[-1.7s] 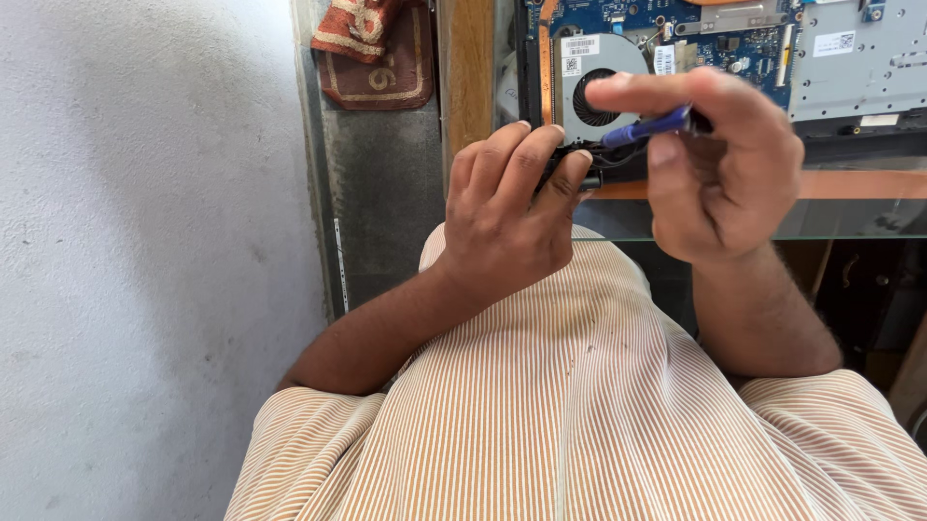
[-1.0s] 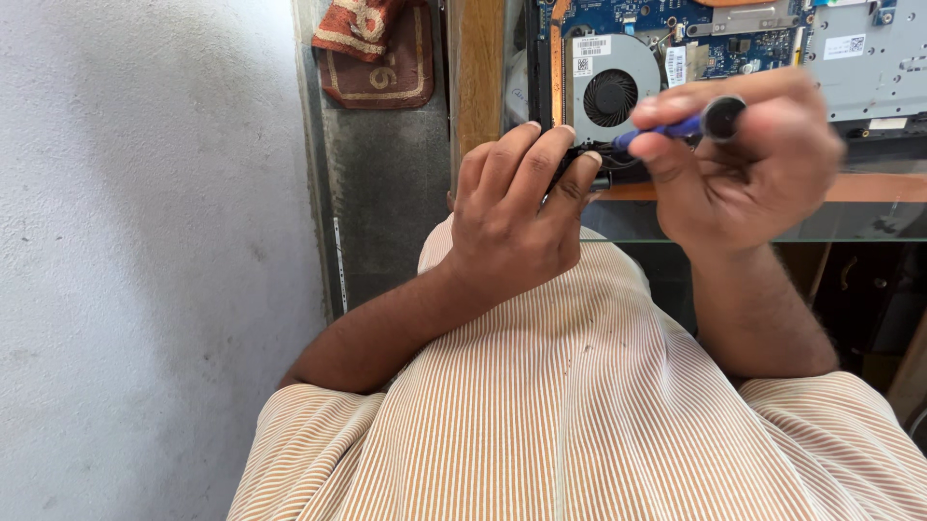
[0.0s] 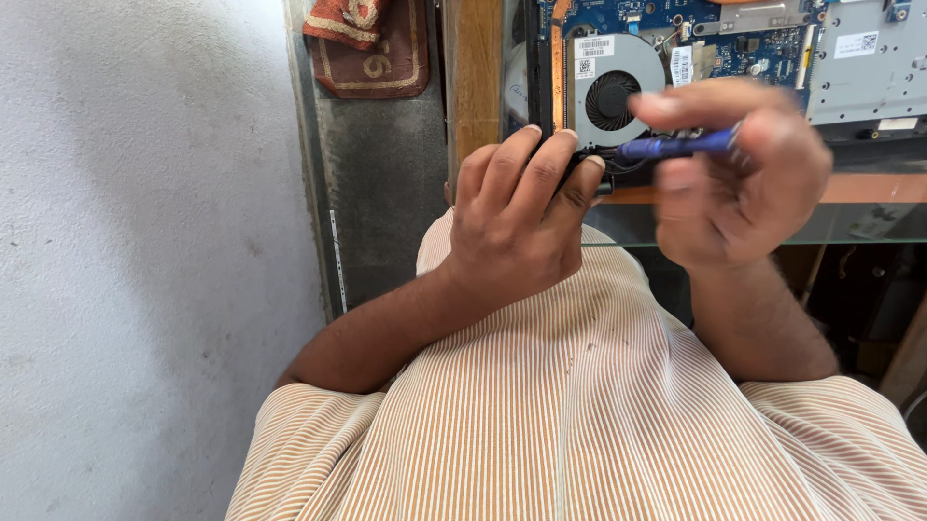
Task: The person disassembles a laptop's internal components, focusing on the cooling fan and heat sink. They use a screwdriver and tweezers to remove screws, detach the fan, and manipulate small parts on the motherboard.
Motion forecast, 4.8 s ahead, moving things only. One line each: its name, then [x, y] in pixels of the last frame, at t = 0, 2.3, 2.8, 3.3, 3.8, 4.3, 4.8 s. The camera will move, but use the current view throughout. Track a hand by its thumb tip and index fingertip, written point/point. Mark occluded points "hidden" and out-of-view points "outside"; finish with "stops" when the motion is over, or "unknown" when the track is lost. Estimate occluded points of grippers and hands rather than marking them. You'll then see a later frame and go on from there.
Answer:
metal tweezers: hidden hidden [719, 228] [721, 223] [719, 217] [752, 164] [752, 168]
right hand: [671, 154]/[790, 98] [904, 142]/outside [651, 201]/[681, 197] [655, 197]/[681, 195] [661, 202]/[681, 199] [678, 172]/[701, 180] [682, 173]/[721, 179]

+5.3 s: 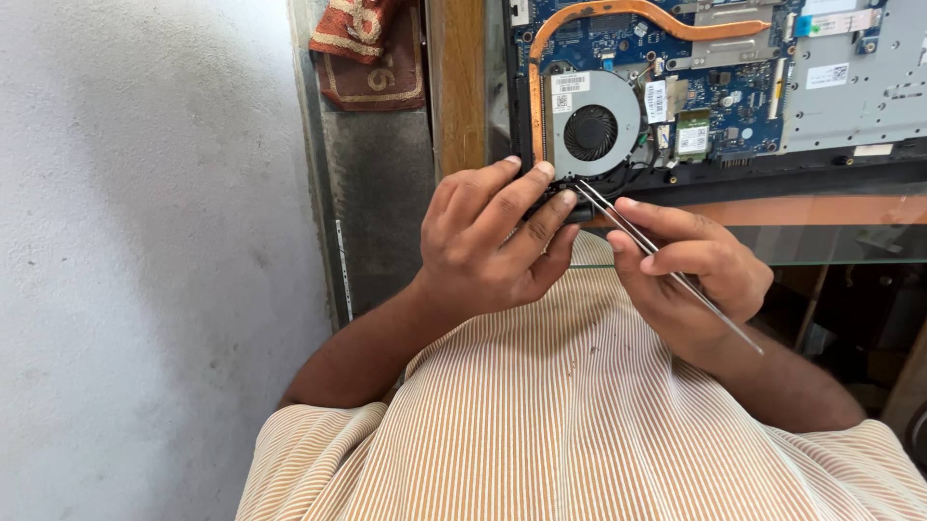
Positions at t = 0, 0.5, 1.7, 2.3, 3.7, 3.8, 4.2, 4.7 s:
metal tweezers: [669, 266] [632, 287] [623, 285] [597, 283] hidden hidden [772, 211] [751, 202]
left hand: [572, 227]/[563, 193] [560, 233]/[562, 197] [555, 235]/[560, 196] [556, 234]/[563, 196] [549, 225]/[546, 199] [545, 221]/[535, 206] [535, 205]/[528, 196] [559, 230]/[530, 186]
right hand: [610, 243]/[653, 250] [584, 244]/[626, 267] [586, 243]/[622, 276] [575, 240]/[602, 289] outside outside [785, 206]/[753, 208] [700, 219]/[711, 190]

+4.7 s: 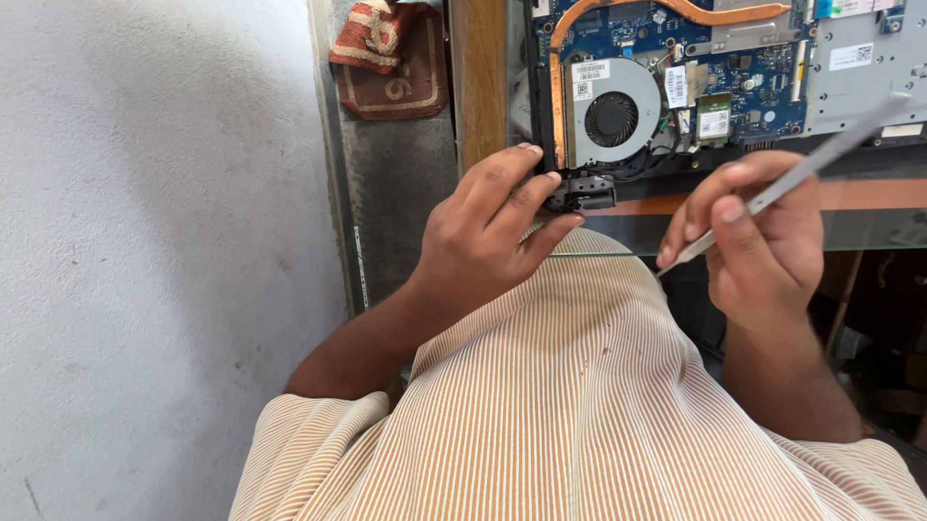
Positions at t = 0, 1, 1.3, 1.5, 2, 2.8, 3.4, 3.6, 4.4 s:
metal tweezers: [779, 188] [651, 192] [676, 174] [680, 162] [677, 154] [635, 209] [627, 228] stops
left hand: [578, 222]/[549, 178] [564, 214]/[538, 179] [565, 216]/[540, 180] [562, 213]/[537, 177] [560, 212]/[534, 174] [557, 212]/[540, 173] [557, 212]/[540, 173] [561, 209]/[547, 181] [568, 205]/[553, 175]
right hand: [725, 208]/[736, 177] [611, 175]/[664, 187] [609, 173]/[670, 168] [610, 169]/[672, 156] [614, 177]/[677, 151] [607, 176]/[662, 185] [617, 171]/[663, 195] [615, 168]/[659, 195] [615, 175]/[667, 191]

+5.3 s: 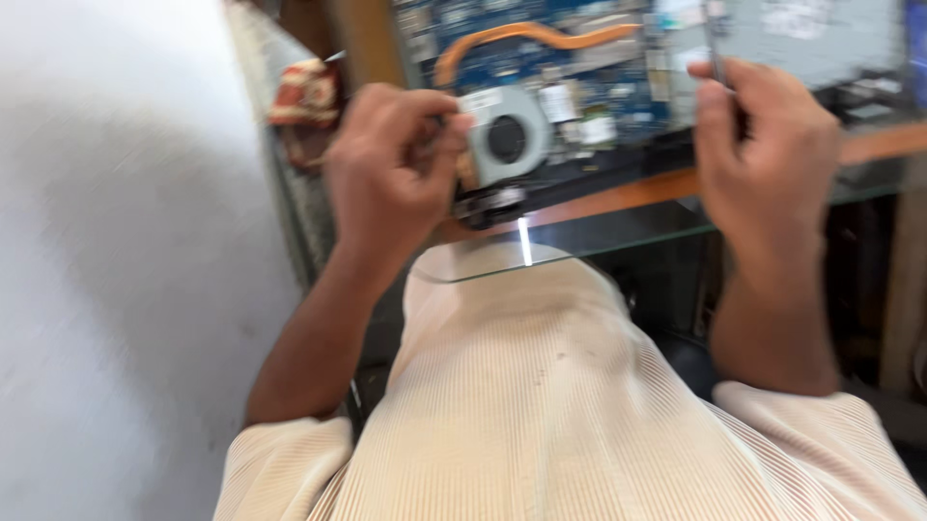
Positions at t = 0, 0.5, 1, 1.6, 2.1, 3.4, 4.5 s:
blue screwdriver: hidden hidden hidden [529, 30] [522, 38] [516, 74] [497, 24]
metal tweezers: [717, 61] [790, 45] stops
left hand: [467, 124]/[450, 112] [473, 125]/[439, 94] [453, 103]/[456, 84] [456, 98]/[469, 74] [453, 101]/[467, 76] [455, 105]/[457, 75] [446, 97]/[459, 74]
right hand: [726, 91]/[721, 73] [881, 47]/[895, 66] unknown

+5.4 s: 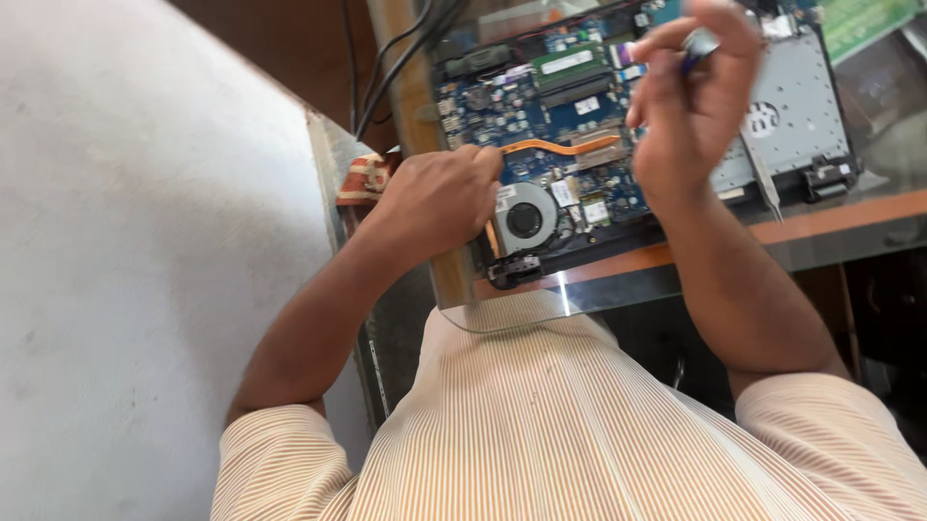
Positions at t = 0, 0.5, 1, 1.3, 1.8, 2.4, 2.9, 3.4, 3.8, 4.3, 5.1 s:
blue screwdriver: [692, 55] hidden hidden hidden hidden hidden hidden hidden [575, 261] [574, 261] [587, 271]
silver laptop cooling fan: [523, 216] [523, 216] [523, 216] [523, 216] [527, 216] [537, 152] stops
left hand: [495, 181]/[483, 177] [679, 92]/[667, 84] [658, 73]/[648, 75] [480, 169]/[482, 165] [464, 200]/[470, 189] [461, 198]/[458, 190] [524, 264]/[512, 249] [517, 245]/[517, 232] [521, 241]/[518, 216] [522, 242]/[517, 216] [512, 293]/[504, 284]

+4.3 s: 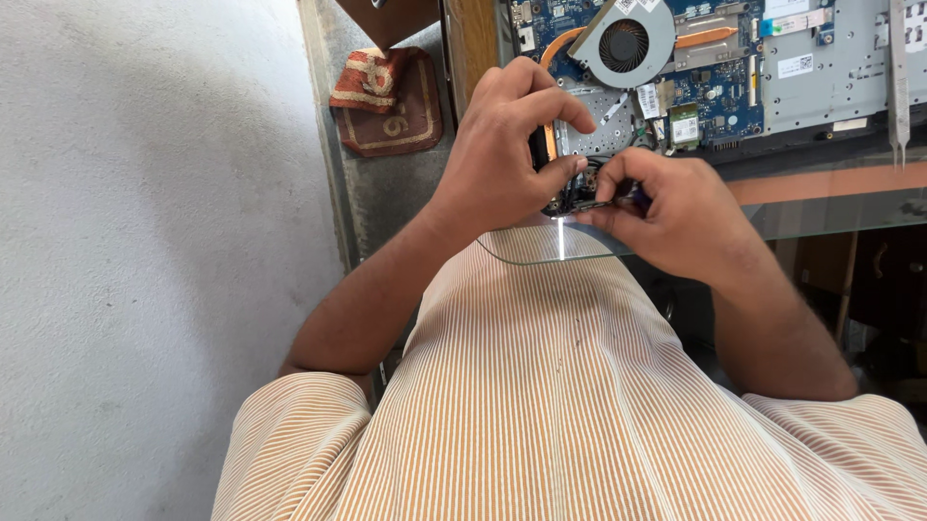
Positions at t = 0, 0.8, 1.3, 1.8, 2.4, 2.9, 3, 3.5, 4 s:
blue screwdriver: [634, 194] [654, 207] [650, 204] [650, 199] [650, 192] [653, 196] [653, 195] [654, 191] [663, 199]
metal laptop hinge bracket: [588, 207] [583, 207] [579, 199] [583, 227] [582, 186] [587, 202] [587, 216] [583, 190] [589, 204]
left hand: [578, 164]/[580, 130] [559, 225]/[552, 214] [555, 213]/[552, 200] [562, 248]/[558, 240] [566, 207]/[559, 189] [553, 225]/[556, 212] [553, 236]/[553, 228] [562, 207]/[560, 187] [563, 227]/[558, 217]
right hand: [582, 217]/[609, 186] [600, 214]/[607, 196] [600, 201]/[607, 182] [607, 243]/[609, 224] [603, 182]/[608, 163] [618, 205]/[615, 192] [621, 224]/[616, 215] [604, 191]/[608, 167] [618, 209]/[613, 193]

